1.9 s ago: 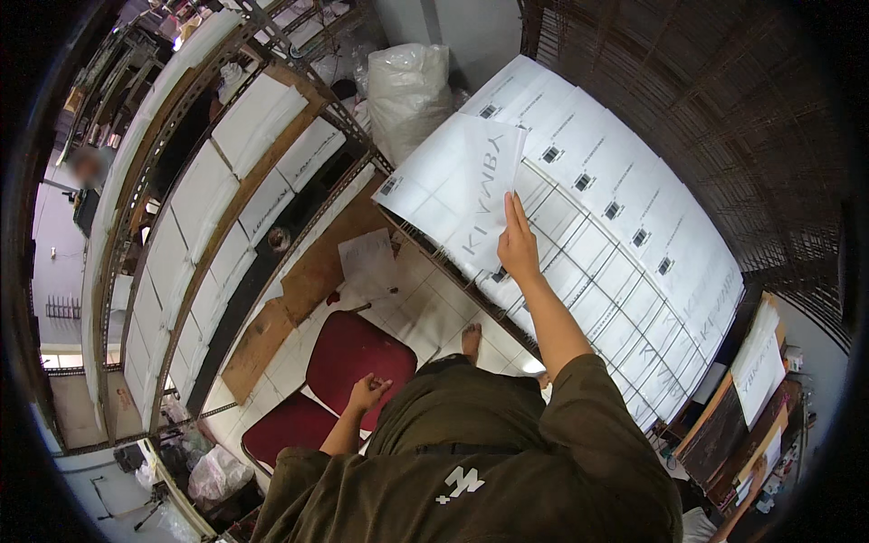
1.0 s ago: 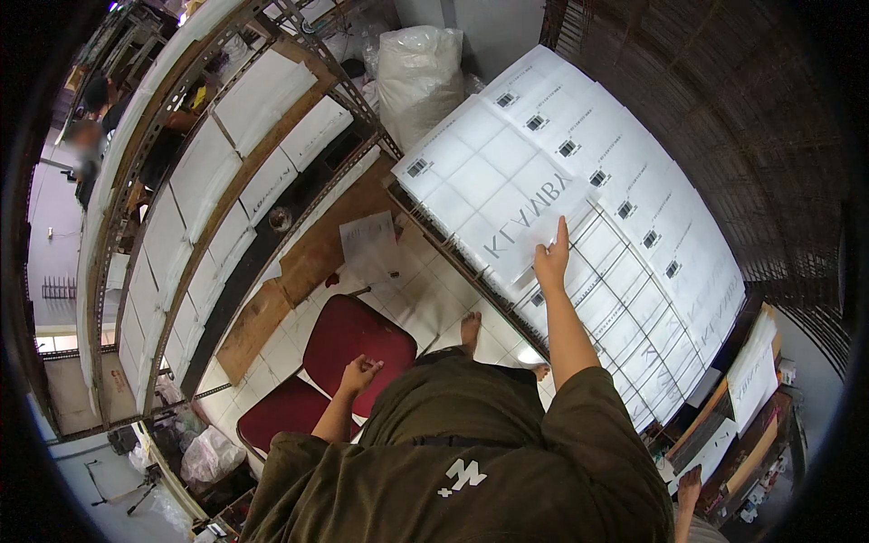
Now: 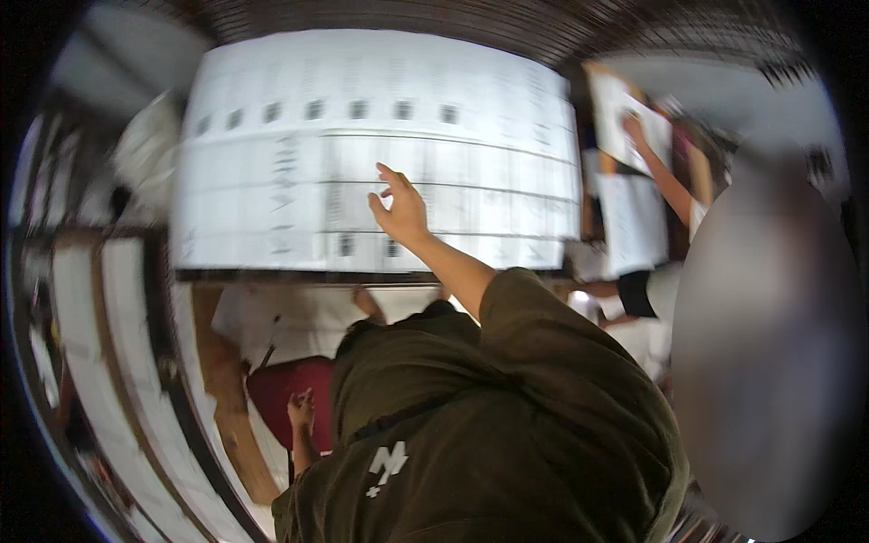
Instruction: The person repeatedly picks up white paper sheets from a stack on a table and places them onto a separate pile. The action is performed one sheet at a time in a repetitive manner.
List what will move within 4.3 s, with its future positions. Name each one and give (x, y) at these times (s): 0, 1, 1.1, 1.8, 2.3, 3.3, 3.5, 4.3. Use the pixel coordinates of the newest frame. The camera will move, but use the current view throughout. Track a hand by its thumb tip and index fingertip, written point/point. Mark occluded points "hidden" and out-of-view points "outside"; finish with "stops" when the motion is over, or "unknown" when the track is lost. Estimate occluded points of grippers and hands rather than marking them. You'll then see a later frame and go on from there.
white printed paper sheet: (633, 224) (654, 238) (655, 238) (639, 128) (367, 249) (289, 207) (288, 210) (290, 201)
left hand: (307, 390)/(302, 390) (382, 333)/(365, 336) (380, 334)/(363, 335) (280, 340)/(272, 342) (330, 371)/(322, 376) (317, 410)/(308, 413) (298, 386)/(294, 389) (300, 391)/(290, 390)
right hand: (384, 195)/(395, 166) (636, 250)/(639, 251) (645, 250)/(647, 251) (687, 71)/(672, 53) (393, 49)/(295, 44) (376, 199)/(371, 160) (383, 200)/(377, 162) (379, 195)/(383, 160)

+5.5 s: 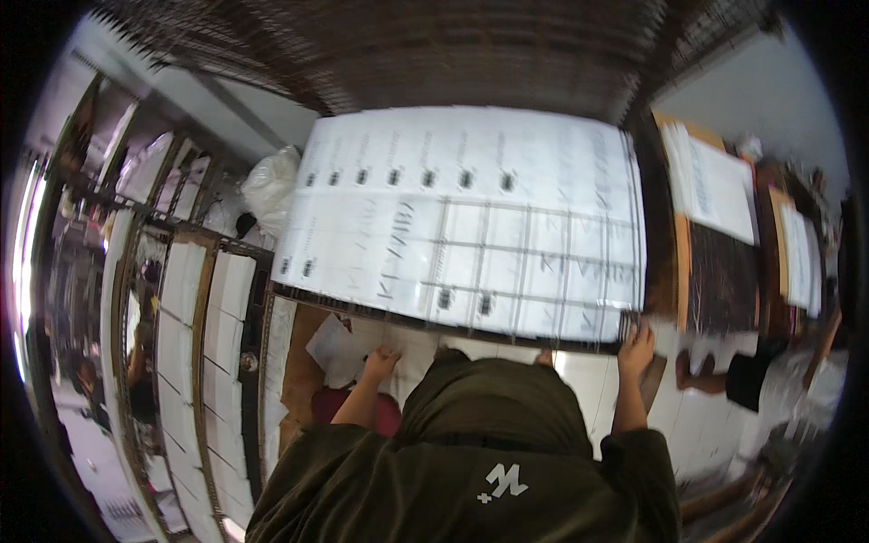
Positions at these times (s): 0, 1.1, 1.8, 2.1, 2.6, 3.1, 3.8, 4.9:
left hand: (400, 355)/(391, 349) (423, 362)/(420, 364) (382, 372)/(376, 369) (366, 377)/(360, 375) (422, 312)/(406, 298) (447, 302)/(422, 280) (465, 315)/(437, 286) (750, 223)/(735, 227)
right hand: (637, 328)/(649, 321) (637, 306)/(646, 289) (652, 327)/(666, 328) (653, 328)/(670, 325) (658, 319)/(678, 305) (668, 344)/(686, 340) (670, 312)/(678, 291) (750, 273)/(776, 239)

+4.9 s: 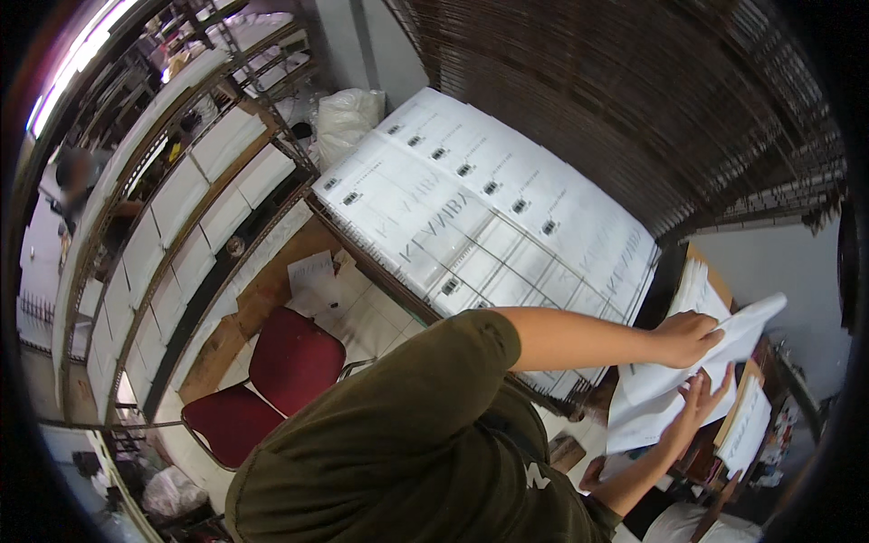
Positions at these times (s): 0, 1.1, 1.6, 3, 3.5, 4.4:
white printed paper sheet: (679, 373) (444, 191) (441, 238) (398, 198) stops
white printed paper sheet: hidden hidden hidden hidden (684, 403) (645, 311)
left hand: (717, 339)/(705, 340) (321, 374)/(311, 375) (312, 320)/(305, 325) (365, 316)/(363, 317) (382, 343)/(375, 340) (351, 353)/(342, 355)
right hand: (701, 378)/(732, 365) (533, 234)/(541, 200) (489, 282)/(505, 259) (625, 410)/(631, 416) (652, 389)/(651, 388) (686, 282)/(678, 266)

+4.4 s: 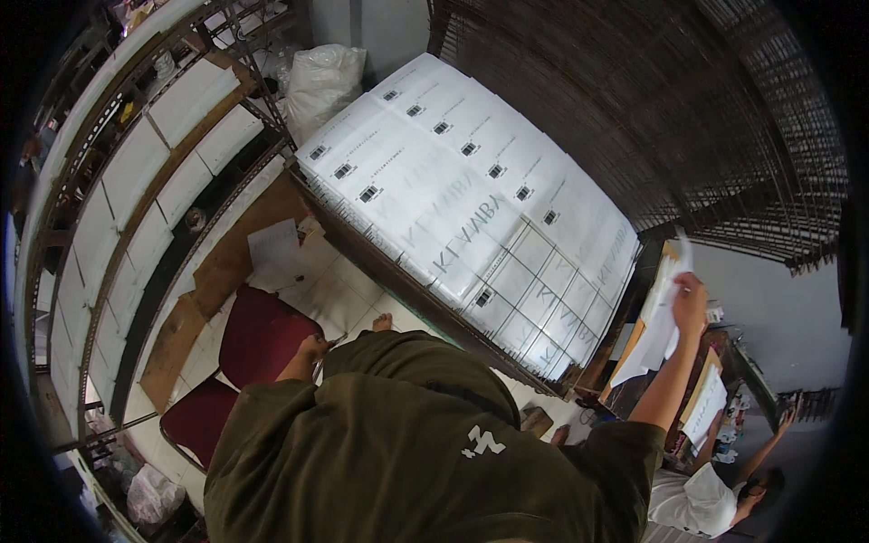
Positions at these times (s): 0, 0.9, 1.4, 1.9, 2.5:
white printed paper sheet: (659, 319) (475, 209) (463, 234) stops
left hand: (334, 340)/(322, 342) (312, 326)/(303, 327) (304, 310)/(297, 312) (301, 315)/(294, 314) (310, 335)/(307, 327)
right hand: (683, 291)/(678, 277) (544, 265)/(562, 237) (514, 282)/(530, 261) (513, 278)/(527, 257) (519, 286)/(532, 272)

